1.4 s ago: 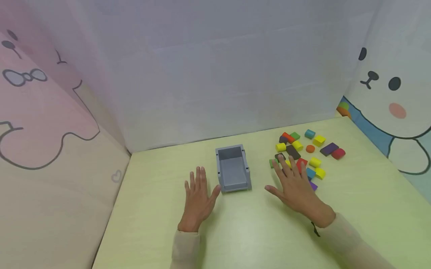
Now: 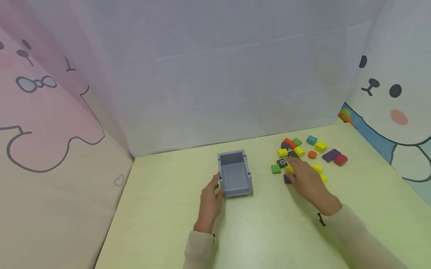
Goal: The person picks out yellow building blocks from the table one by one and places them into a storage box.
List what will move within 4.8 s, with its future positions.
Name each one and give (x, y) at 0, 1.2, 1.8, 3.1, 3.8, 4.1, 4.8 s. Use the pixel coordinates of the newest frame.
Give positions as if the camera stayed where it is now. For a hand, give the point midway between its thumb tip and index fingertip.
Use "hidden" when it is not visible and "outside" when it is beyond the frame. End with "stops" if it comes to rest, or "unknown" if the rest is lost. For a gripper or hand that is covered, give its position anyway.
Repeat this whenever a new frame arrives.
yellow cylinder block: (290, 170) (286, 167) (282, 162) (248, 167) (232, 176) (230, 179) (229, 182)
right hand: (285, 168) (284, 170) (279, 163) (245, 168) (230, 178) (227, 181) (226, 184)

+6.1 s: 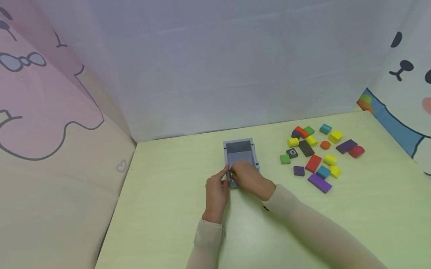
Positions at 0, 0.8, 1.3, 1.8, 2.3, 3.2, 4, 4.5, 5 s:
yellow cylinder block: (293, 142) (293, 142) (291, 142) (290, 142) (289, 142) (280, 139) (256, 148) (245, 160) (242, 169)
right hand: (232, 176) (255, 149) (276, 139) (286, 139) (289, 142) (278, 140) (254, 149) (243, 162) (241, 170)

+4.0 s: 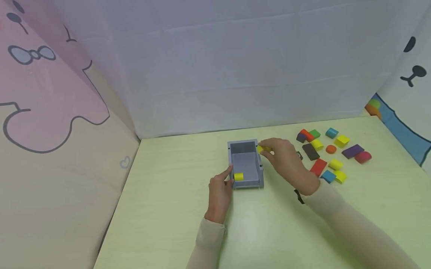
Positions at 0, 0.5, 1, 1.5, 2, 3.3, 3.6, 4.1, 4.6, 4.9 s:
yellow cylinder block: (261, 149) (249, 161) (246, 170) (245, 174) hidden hidden (250, 174) stops
right hand: (259, 150) (247, 163) (245, 170) (246, 172) (247, 175) (244, 175) (246, 167) (258, 157) (273, 151) (282, 148)

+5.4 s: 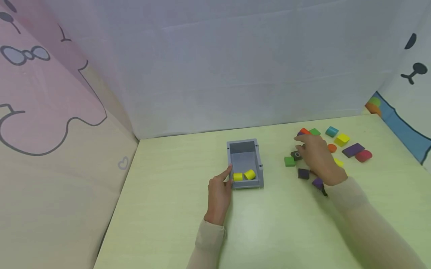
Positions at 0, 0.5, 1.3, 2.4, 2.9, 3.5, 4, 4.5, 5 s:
yellow cylinder block: (317, 143) (317, 143) (316, 142) (308, 140) (287, 142) (267, 145) (250, 152) (239, 162) (238, 166)
right hand: (295, 144) (307, 142) (312, 143) (307, 141) (285, 143) (265, 147) (249, 153) (238, 163) (235, 166)

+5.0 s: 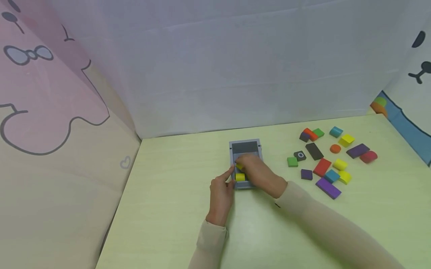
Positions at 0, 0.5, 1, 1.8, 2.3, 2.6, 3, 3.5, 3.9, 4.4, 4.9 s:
right hand: (237, 167) (238, 168) (238, 169) (243, 159) (265, 149) (273, 148) (285, 148) (299, 149) (312, 151) (330, 156) (332, 162)

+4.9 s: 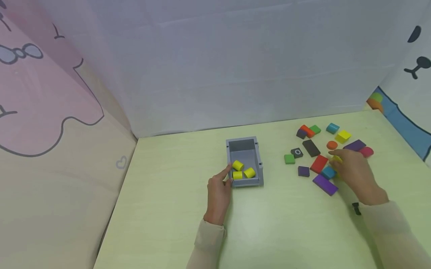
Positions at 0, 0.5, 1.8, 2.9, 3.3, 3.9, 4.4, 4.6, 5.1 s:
yellow cylinder block: (337, 159) (336, 160) (298, 154) (262, 154) (254, 154) (246, 156) (242, 159) (241, 159) (240, 162)
right hand: (329, 159) (331, 160) (294, 155) (259, 155) (251, 155) (244, 157) (242, 159) (242, 161) (242, 164)

